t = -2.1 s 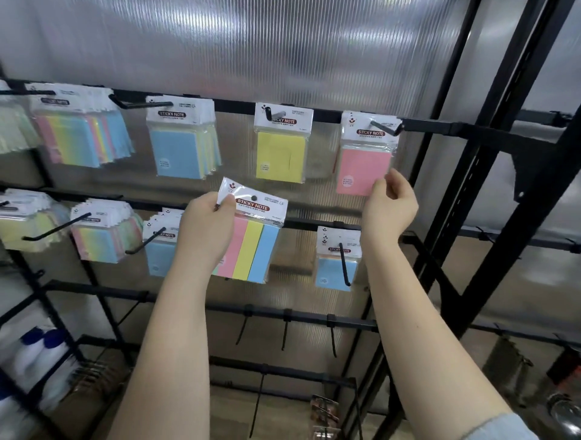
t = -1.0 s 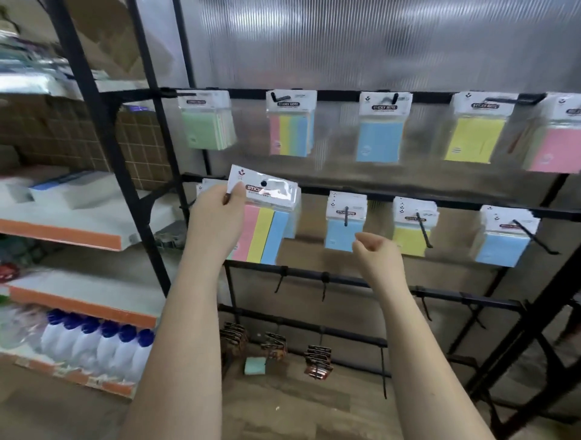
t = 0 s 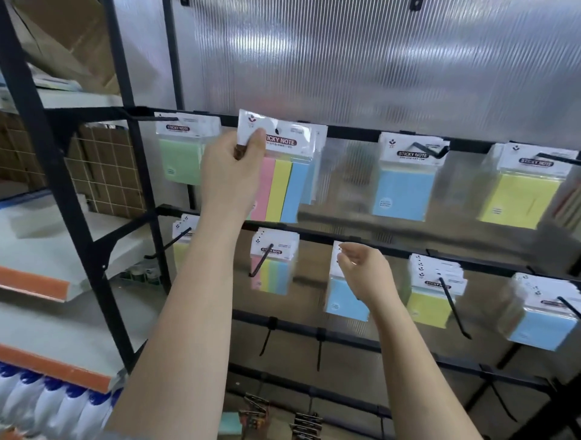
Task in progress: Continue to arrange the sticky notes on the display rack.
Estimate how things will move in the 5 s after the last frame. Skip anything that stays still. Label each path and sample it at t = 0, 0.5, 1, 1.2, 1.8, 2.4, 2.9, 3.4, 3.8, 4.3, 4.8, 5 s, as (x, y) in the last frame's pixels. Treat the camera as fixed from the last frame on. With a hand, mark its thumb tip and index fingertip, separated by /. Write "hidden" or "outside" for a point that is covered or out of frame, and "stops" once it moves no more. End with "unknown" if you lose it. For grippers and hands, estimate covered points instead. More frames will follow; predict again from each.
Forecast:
green-pink-yellow-blue striped sticky note pack: (272, 169) (274, 175) (288, 164) stops
pink-yellow-green-blue striped sticky note pack: (271, 263) (271, 263) (271, 263) (271, 263) (271, 263) (268, 268) (267, 267) (262, 272) (253, 291) (243, 296) (235, 299) (239, 299)
pale yellow sticky note pack: (188, 245) (188, 245) (188, 245) (188, 245) (188, 245) (188, 245) (188, 245) (188, 245) (188, 245) (191, 248) (190, 255) (186, 261)
left hand: (257, 123)/(258, 148) (266, 132)/(259, 159) (283, 132)/(270, 151) (284, 133)/(271, 145) (227, 187)/(225, 195) (187, 206)/(186, 213) (179, 212)/(177, 217) (166, 223)/(166, 224) (168, 233)/(174, 233) (174, 245)/(174, 244) (179, 242)/(186, 245) (175, 241)/(182, 249)
right hand: (344, 251)/(340, 241) (340, 252)/(341, 244) (342, 251)/(344, 243) (341, 247)/(342, 240) (293, 262)/(294, 259) (281, 256)/(285, 265) (278, 259)/(288, 262) (275, 257)/(265, 272) (277, 266)/(264, 284) (274, 257)/(264, 280) (269, 257)/(259, 283) (273, 254)/(264, 288)

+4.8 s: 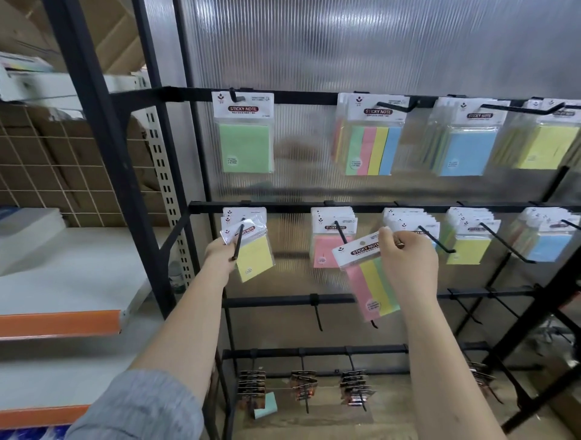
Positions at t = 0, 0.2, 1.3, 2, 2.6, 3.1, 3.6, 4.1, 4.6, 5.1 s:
pink-yellow-green-blue striped sticky note pack: (369, 276) (374, 275) (417, 206) (416, 143) (390, 140) (379, 137) (375, 137) stops
pale yellow sticky note pack: (249, 249) (249, 256) (257, 258) (278, 232) (282, 220) (282, 213) (287, 210) (326, 204) (443, 217) outside
left hand: (235, 238)/(241, 240) (234, 238)/(239, 245) (234, 219)/(237, 231) (257, 195)/(261, 215) (262, 183)/(266, 202) (263, 174)/(269, 196) (265, 168)/(267, 192) (313, 160)/(308, 187) (444, 171)/(435, 195) outside
right hand: (388, 229)/(400, 254) (398, 226)/(402, 258) (438, 161)/(455, 199) (436, 93)/(460, 127) (409, 95)/(422, 125) (396, 97)/(396, 109) (434, 133)/(417, 140) (459, 223)/(446, 217) (554, 242)/(548, 232) outside

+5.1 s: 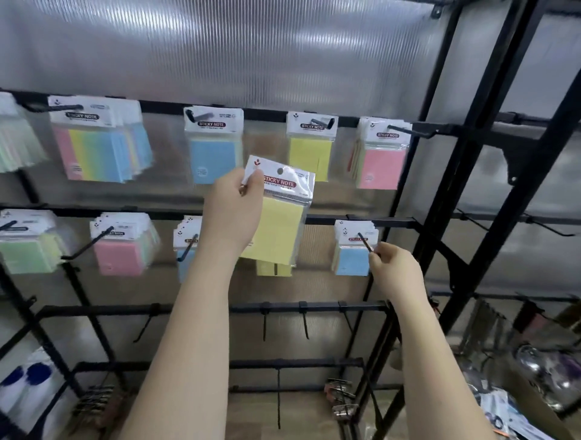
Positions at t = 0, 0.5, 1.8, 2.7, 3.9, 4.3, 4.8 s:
pale yellow sticky note pack: (277, 212) (325, 157) (311, 150) stops
blue sticky note pack: (355, 249) (355, 249) (355, 249) (358, 251) (388, 284) (396, 289) (395, 280)
left hand: (256, 165)/(251, 198) (315, 112)/(317, 139) (306, 119)/(298, 129) (277, 179)/(275, 187) (245, 253)/(250, 258) (263, 251)/(263, 254) (269, 242)/(269, 250)
right hand: (376, 254)/(374, 248) (380, 253)/(377, 252) (370, 235)/(377, 226) (375, 244)/(369, 248) (395, 251)/(396, 268) (404, 249)/(403, 262) (411, 244)/(406, 263)

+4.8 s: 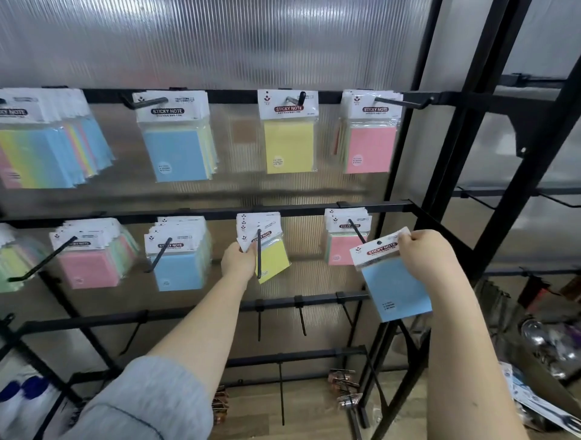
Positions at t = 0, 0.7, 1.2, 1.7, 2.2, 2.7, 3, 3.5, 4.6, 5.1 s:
blue sticky note pack: (391, 275) (383, 280) (383, 280) (422, 247) (424, 241) (393, 245) (385, 237) (388, 219) (202, 266) (135, 239)
bright yellow sticky note pack: (266, 252) (258, 291) (242, 297) (255, 282) (290, 198) (294, 146) (290, 142) (293, 134) (289, 134) (289, 134)
left hand: (253, 240)/(254, 248) (237, 258)/(246, 276) (232, 248)/(241, 262) (240, 231)/(245, 250) (270, 147)/(269, 179) (278, 100)/(275, 131) (277, 103)/(274, 128) (278, 106)/(271, 117) (46, 248)/(62, 256) (11, 257)/(31, 261)
right hand: (407, 233)/(402, 255) (401, 238)/(393, 261) (401, 234)/(395, 257) (453, 200)/(455, 240) (449, 189)/(443, 226) (416, 195)/(415, 232) (412, 187)/(402, 220) (413, 170)/(407, 206) (219, 217)/(216, 265) (128, 184)/(124, 221)

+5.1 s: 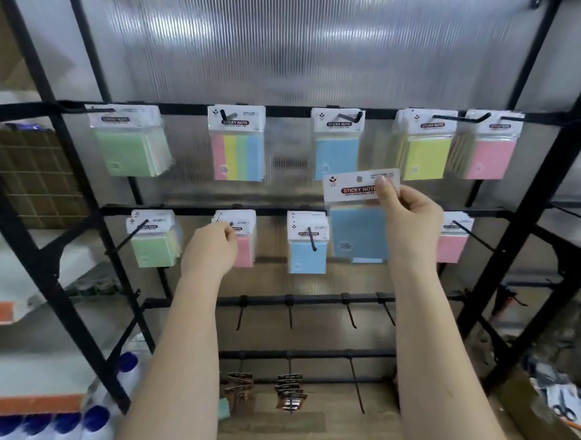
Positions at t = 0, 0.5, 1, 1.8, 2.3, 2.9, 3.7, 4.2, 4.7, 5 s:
blue sticky note pack: (363, 216) (361, 152) (360, 150) (339, 144) stops
blue sticky note pack: (308, 245) (308, 245) (308, 245) (308, 245) (308, 245) (306, 250) (308, 259) (317, 276) (321, 272) (319, 267)
pink sticky note pack: (233, 240) (233, 240) (233, 240) (233, 240) (233, 240) (233, 240) (233, 240) (235, 240) (240, 246) (228, 254)
left hand: (226, 231)/(233, 235) (240, 212)/(247, 218) (244, 209)/(250, 214) (242, 203)/(249, 207) (228, 211)/(235, 214) (217, 216)/(224, 217) (210, 227)/(216, 229) (220, 243)/(221, 233) (226, 246)/(229, 250) (209, 239)/(215, 249)
right hand: (380, 174)/(371, 201) (377, 111)/(391, 146) (373, 113)/(394, 143) (362, 111)/(368, 117) (343, 217)/(339, 220) (317, 234)/(327, 239) (327, 240)/(315, 249) (339, 248)/(334, 267) (347, 244)/(342, 262) (345, 239)/(344, 257)

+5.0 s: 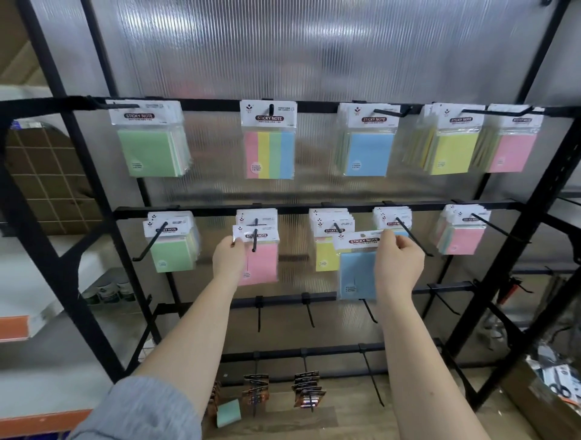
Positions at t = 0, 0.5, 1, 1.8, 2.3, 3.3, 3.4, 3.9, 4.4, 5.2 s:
blue sticky note pack: (362, 265) (371, 274) (391, 264) (407, 143) (379, 142) (371, 140) stops
pink sticky note pack: (256, 255) (245, 282) (242, 264) (286, 220) (288, 213) (303, 226) (320, 224) (450, 227) (506, 209) outside
left hand: (237, 240)/(244, 250) (224, 253)/(226, 274) (223, 228)/(225, 251) (268, 189)/(273, 209) (272, 182)/(278, 200) (290, 189)/(287, 215) (305, 186)/(302, 212) (434, 194)/(434, 220) (511, 176)/(490, 200) outside/(578, 140)
right hand: (389, 236)/(393, 254) (403, 238)/(389, 267) (429, 235)/(410, 257) (420, 101)/(417, 130) (395, 111)/(400, 130) (453, 215)/(432, 228) (472, 233)/(453, 235) (570, 241)/(548, 232) (568, 246)/(558, 230) (540, 243)/(532, 222)

